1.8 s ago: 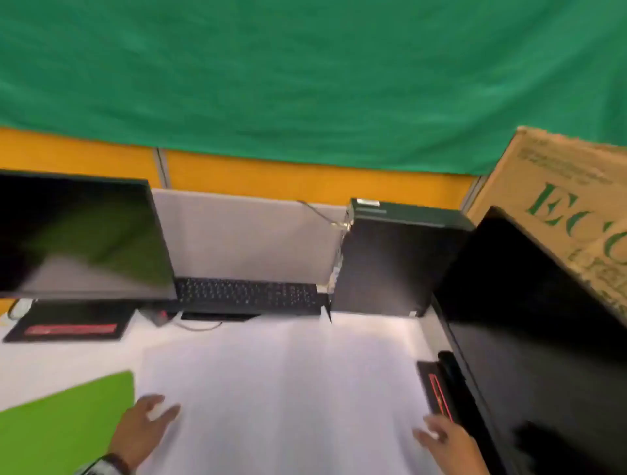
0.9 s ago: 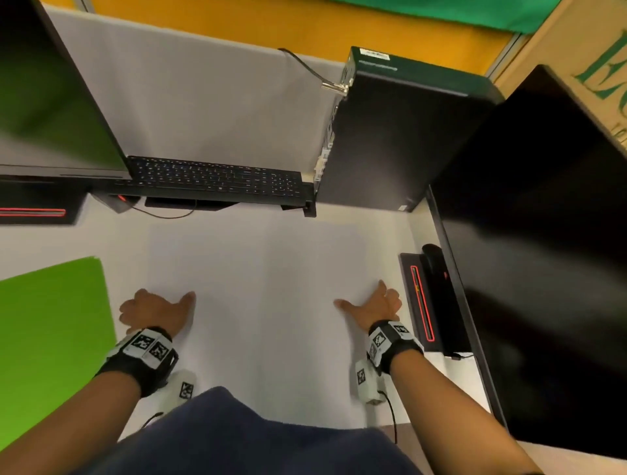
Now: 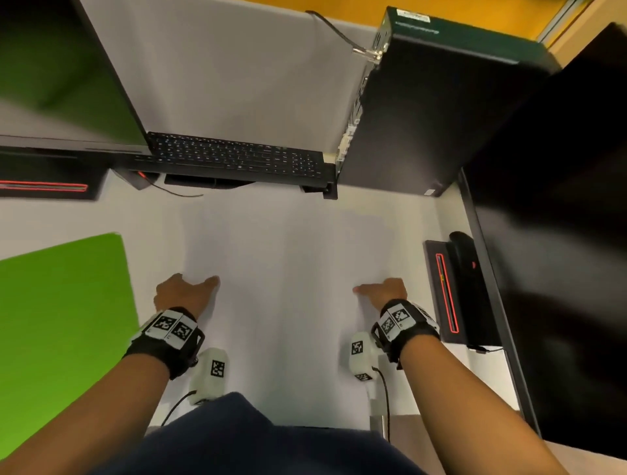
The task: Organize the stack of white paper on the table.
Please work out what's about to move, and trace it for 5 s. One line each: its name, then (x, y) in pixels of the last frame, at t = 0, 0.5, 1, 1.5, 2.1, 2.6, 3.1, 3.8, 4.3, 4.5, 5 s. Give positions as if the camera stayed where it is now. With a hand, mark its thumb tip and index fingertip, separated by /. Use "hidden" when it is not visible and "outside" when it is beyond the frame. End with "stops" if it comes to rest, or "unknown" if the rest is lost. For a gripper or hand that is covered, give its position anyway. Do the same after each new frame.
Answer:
stack of white paper: (289, 299) (295, 291) (298, 287) (298, 285) (294, 298) (320, 129) (306, 176) (315, 205) (318, 223) (321, 218) (343, 185)
left hand: (216, 275)/(181, 281) (258, 282)/(217, 276) (280, 290)/(236, 282) (277, 292)/(230, 287) (260, 295)/(235, 289) (263, 233)/(251, 197) (271, 240)/(257, 212) (288, 229)/(281, 188) (265, 201)/(258, 171) (271, 206)/(268, 182) (250, 146)/(259, 139)
right hand: (354, 288)/(387, 287) (331, 300)/(377, 297) (329, 308)/(366, 305) (328, 302)/(356, 305) (333, 317)/(338, 302) (379, 258)/(389, 252) (357, 262)/(374, 243) (370, 255)/(386, 228) (382, 256)/(390, 228) (377, 257)/(389, 222) (408, 228)/(423, 195)

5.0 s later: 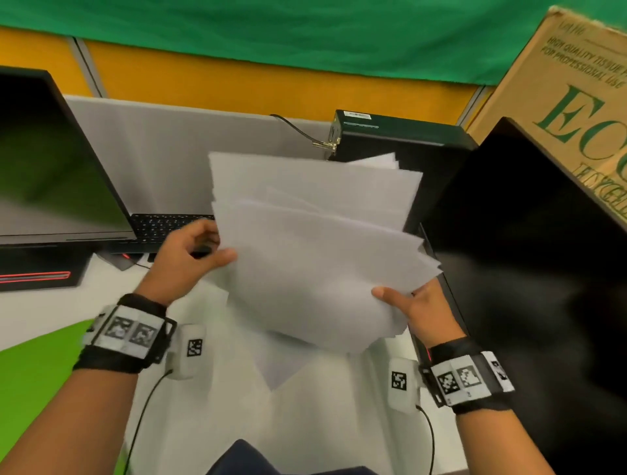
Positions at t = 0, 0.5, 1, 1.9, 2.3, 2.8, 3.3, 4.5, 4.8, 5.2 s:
stack of white paper: (315, 257) (326, 264) (307, 294) (290, 287) (272, 324) (274, 335) (268, 309) (282, 294) stops
left hand: (231, 240)/(238, 229) (246, 315)/(257, 284) (247, 303)/(243, 278) (268, 282)/(255, 275) (252, 290)/(229, 306) (245, 300)/(231, 315) (237, 291)/(216, 270) (239, 290)/(226, 267) (211, 287)/(233, 283) (193, 286)/(221, 258)
right hand: (376, 290)/(384, 261) (384, 298)/(395, 272) (365, 318)/(367, 311) (335, 287)/(350, 266) (308, 299)/(309, 296) (306, 314)/(311, 304) (309, 305)/(319, 283) (319, 300)/(345, 275) (317, 313)/(332, 284) (323, 308)/(337, 276)

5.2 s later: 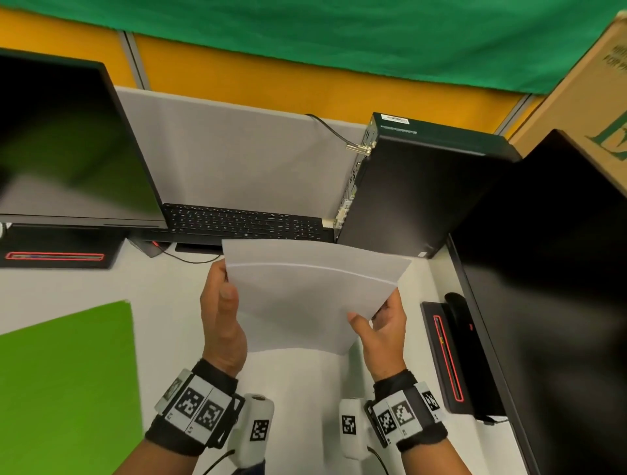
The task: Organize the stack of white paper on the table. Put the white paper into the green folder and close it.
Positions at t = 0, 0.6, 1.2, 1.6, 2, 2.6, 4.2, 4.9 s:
stack of white paper: (306, 296) (306, 306) (302, 304) (302, 304) (300, 308) (144, 336) (47, 414) hidden
green folder: (65, 392) (65, 392) (65, 392) (65, 392) (65, 392) (65, 392) outside (50, 415)
left hand: (227, 284)/(251, 256) (254, 245)/(249, 252) (234, 262)/(252, 270) (249, 286)/(257, 272) (254, 305)/(251, 284) (74, 349)/(77, 338) outside outside
right hand: (346, 315)/(364, 283) (343, 311)/(360, 287) (375, 279)/(365, 286) (349, 298)/(358, 280) (342, 316)/(362, 287) (190, 338)/(196, 309) (127, 382)/(116, 383) (139, 400)/(135, 392)

